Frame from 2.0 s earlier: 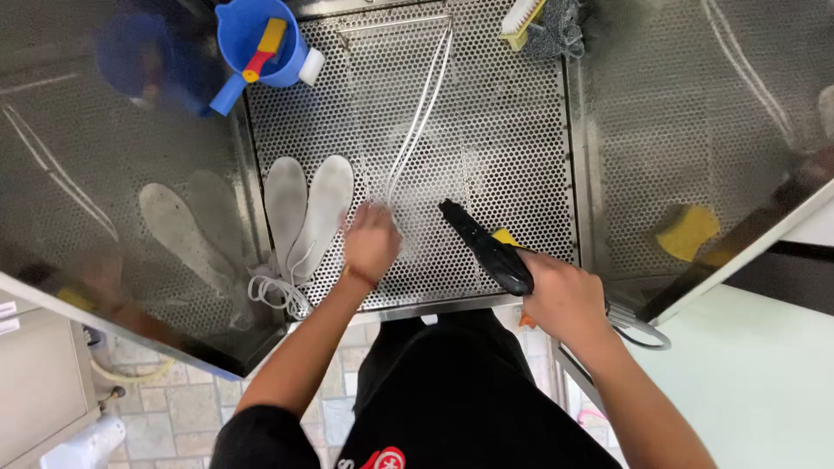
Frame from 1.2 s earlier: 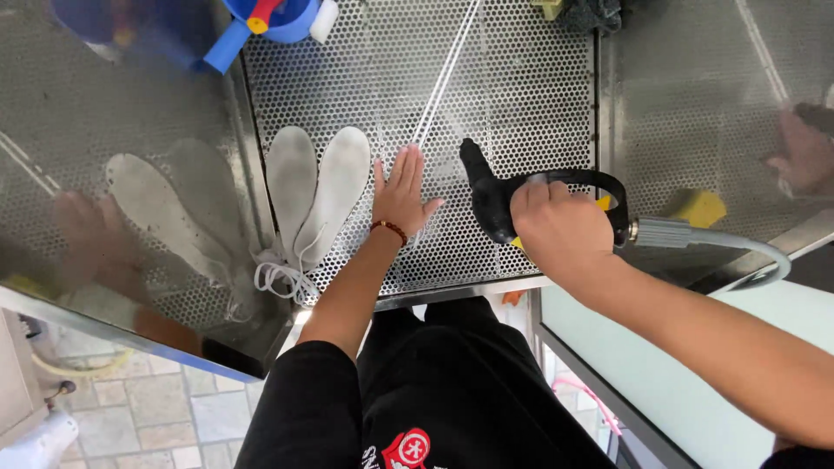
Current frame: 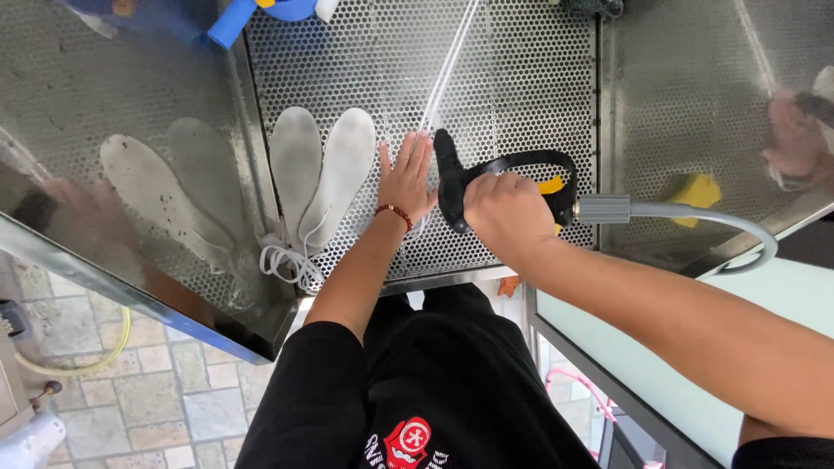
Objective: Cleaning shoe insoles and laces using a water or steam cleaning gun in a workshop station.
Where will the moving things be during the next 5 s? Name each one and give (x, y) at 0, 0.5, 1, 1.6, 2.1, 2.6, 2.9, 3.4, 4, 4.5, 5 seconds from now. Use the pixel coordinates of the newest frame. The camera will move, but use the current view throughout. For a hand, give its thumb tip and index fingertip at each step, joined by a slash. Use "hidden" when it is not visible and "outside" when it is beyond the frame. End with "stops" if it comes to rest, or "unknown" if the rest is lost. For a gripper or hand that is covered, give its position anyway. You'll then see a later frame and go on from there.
black spray gun with grey hose: (480, 189) (479, 161) (478, 127) (491, 104) (492, 92) (504, 49) (508, 67) (595, 234) (583, 222) (573, 209) (539, 225)
long white shoelace: (434, 98) (432, 97) (434, 92) (434, 83) (433, 85) (435, 83) (436, 81) (429, 82) (424, 85) (432, 94) (437, 90)
left hand: (440, 185)/(427, 139) (444, 189)/(426, 140) (448, 187)/(426, 137) (448, 184)/(425, 135) (447, 185)/(424, 135) (446, 184)/(424, 134) (442, 181)/(424, 136) (405, 136)/(395, 127) (400, 152)/(402, 145) (412, 167)/(411, 166) (413, 177)/(409, 174)
right hand: (490, 202)/(494, 184) (489, 174)/(495, 162) (488, 141)/(494, 135) (500, 117)/(504, 105) (503, 106)/(506, 85) (511, 62)/(518, 44) (518, 76)/(522, 69) (609, 275)/(608, 250) (595, 262)/(598, 239) (589, 243)/(590, 219) (569, 247)/(561, 219)

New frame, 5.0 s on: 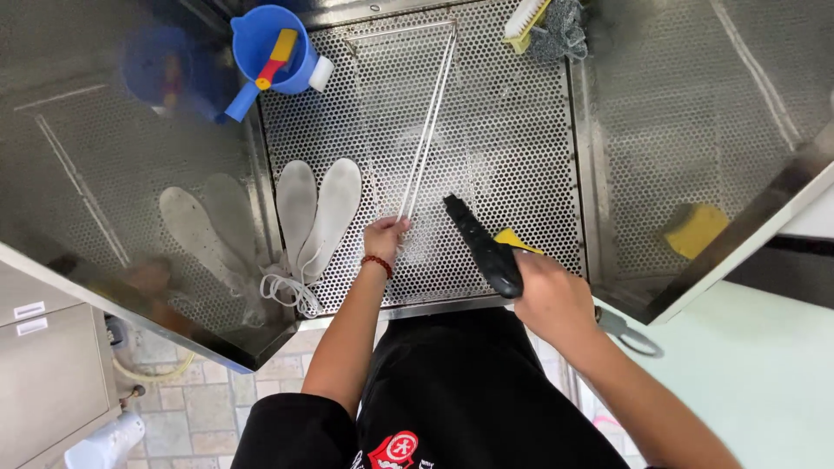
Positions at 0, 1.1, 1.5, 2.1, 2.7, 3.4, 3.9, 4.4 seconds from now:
black spray gun with grey hose: (495, 261) (472, 150) (457, 127) (454, 115) (469, 126) (556, 247) (586, 267) (506, 269)
long white shoelace: (425, 143) (417, 148) (413, 149) (411, 149) (419, 141) (418, 138) (418, 111) (381, 128)
left hand: (407, 220)/(405, 218) (398, 215)/(404, 214) (395, 216)/(401, 218) (393, 217)/(400, 220) (394, 214)/(401, 217) (419, 159)/(420, 152) (409, 209)/(398, 181) (429, 216)/(416, 179)
right hand: (524, 282)/(516, 255) (486, 168)/(477, 159) (468, 140)/(465, 129) (464, 131)/(459, 117) (472, 150)/(471, 141) (586, 278)/(574, 258) (610, 296)/(604, 266) (527, 284)/(521, 265)

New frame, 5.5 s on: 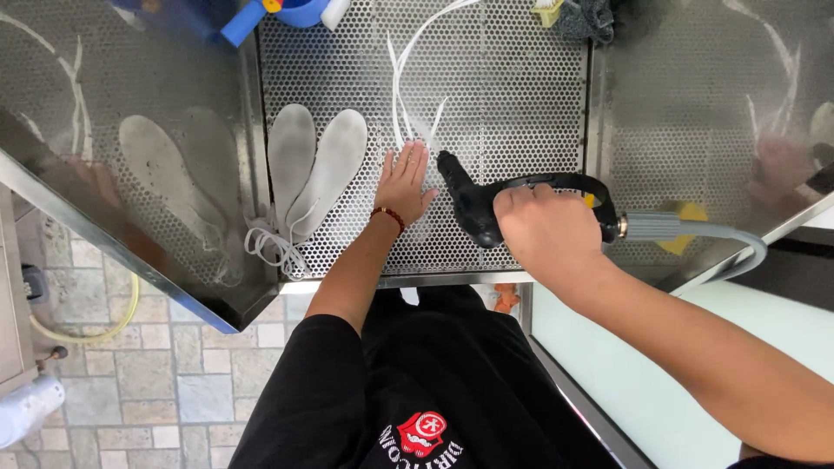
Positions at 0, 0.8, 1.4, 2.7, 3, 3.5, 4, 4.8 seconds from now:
black spray gun with grey hose: (495, 211) (487, 209) (459, 204) (446, 189) (439, 152) (439, 148) (452, 121) (516, 225)
long white shoelace: (397, 91) (399, 91) (397, 88) (404, 82) (396, 76) (398, 71) (407, 68) (386, 96)
left hand: (437, 190)/(423, 149) (437, 190)/(422, 151) (431, 195)/(417, 162) (427, 196)/(418, 168) (434, 192)/(425, 154) (437, 192)/(423, 154) (435, 191)/(421, 154) (364, 143)/(371, 134)
right hand: (520, 219)/(521, 214) (509, 216)/(506, 207) (483, 216)/(478, 203) (462, 201)/(459, 183) (453, 164)/(453, 149) (453, 159)/(453, 143) (464, 130)/(465, 113) (534, 243)/(532, 223)

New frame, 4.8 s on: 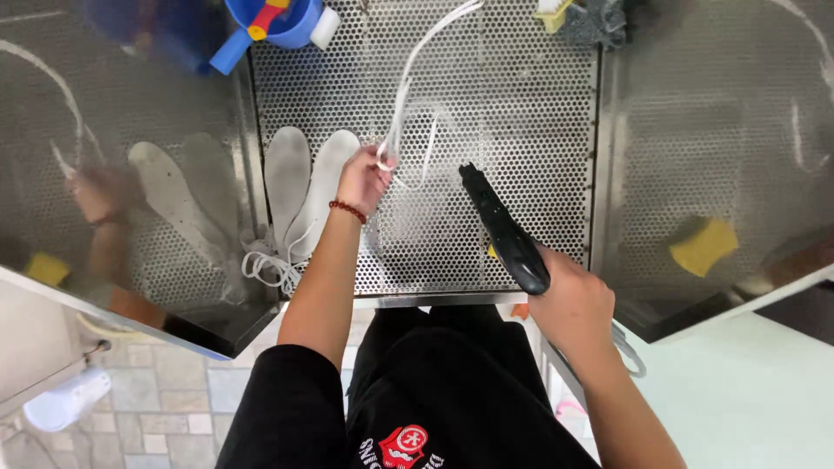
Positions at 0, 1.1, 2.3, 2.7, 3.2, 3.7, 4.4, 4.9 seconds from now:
black spray gun with grey hose: (519, 251) (473, 262) (465, 255) (441, 233) (469, 235) (500, 276) (483, 242) (512, 240)
long white shoelace: (397, 111) (415, 127) (415, 127) (426, 119) (444, 131) (446, 121) (437, 118) (436, 77)
left hand: (374, 157)/(382, 148) (396, 189)/(395, 187) (394, 194)/(385, 197) (397, 197)/(387, 199) (414, 223)/(412, 216) (424, 239)/(417, 211) (437, 269)/(431, 230) (419, 250)/(425, 231)
right hand: (536, 272)/(536, 251) (500, 279)/(490, 248) (485, 278)/(483, 260) (462, 263)/(462, 242) (483, 270)/(483, 240) (516, 306)/(513, 276) (506, 261)/(506, 243) (536, 269)/(540, 253)

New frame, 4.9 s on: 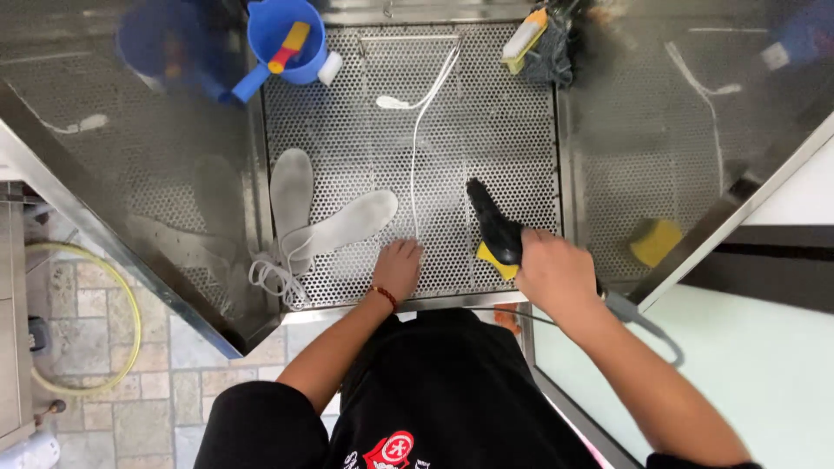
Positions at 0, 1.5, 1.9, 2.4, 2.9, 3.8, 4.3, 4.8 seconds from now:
black spray gun with grey hose: (504, 238) (541, 258) (534, 252) (521, 246) (523, 240) (509, 249) (509, 253) (504, 253)
long white shoelace: (421, 111) (429, 106) (428, 122) (426, 136) (434, 136) (431, 143) (420, 154) (423, 163)
left hand: (415, 265)/(419, 247) (416, 164)/(416, 155) (414, 187)/(408, 180) (416, 201)/(412, 202) (419, 205)/(409, 204) (413, 223)/(407, 218) (386, 267)/(385, 263) (395, 273)/(395, 263)
right hand: (528, 261)/(530, 247) (557, 278)/(555, 244) (534, 266)/(546, 237) (546, 258)/(538, 232) (548, 251)/(537, 227) (537, 264)/(529, 247) (536, 266)/(524, 251) (526, 264)/(516, 250)

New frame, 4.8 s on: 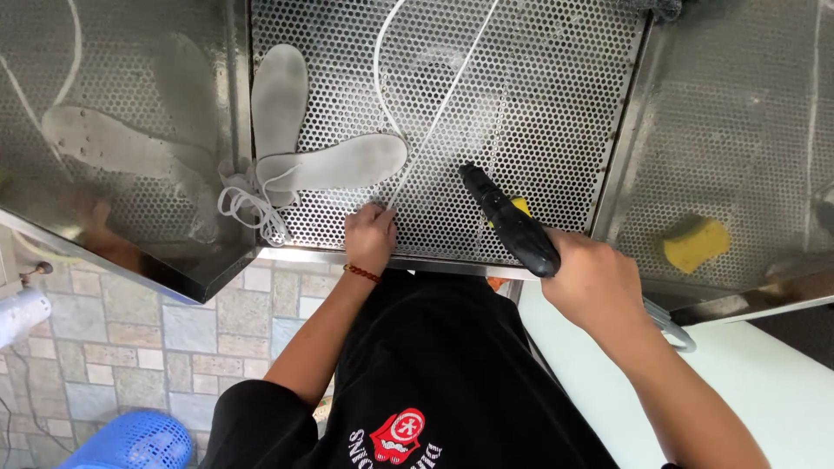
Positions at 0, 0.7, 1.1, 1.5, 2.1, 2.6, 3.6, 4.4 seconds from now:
black spray gun with grey hose: (524, 237) (525, 247) (532, 255) (532, 250) (536, 278) (553, 278) (553, 253) (546, 253)
long white shoelace: (448, 91) (444, 81) (432, 81) (421, 96) (406, 99) (417, 81) (349, 106) (373, 91)
left hand: (392, 222)/(394, 211) (409, 154)/(412, 156) (404, 153)/(407, 155) (401, 174)/(406, 170) (396, 189)/(398, 185) (374, 189)/(380, 188) (20, 209)/(75, 221) (180, 85)/outside
right hand: (548, 258)/(541, 236) (546, 264)/(540, 247) (542, 266)/(548, 238) (562, 261)/(552, 230) (520, 291)/(559, 269) (593, 305)/(582, 261) (559, 292)/(570, 271) (557, 293)/(558, 267)

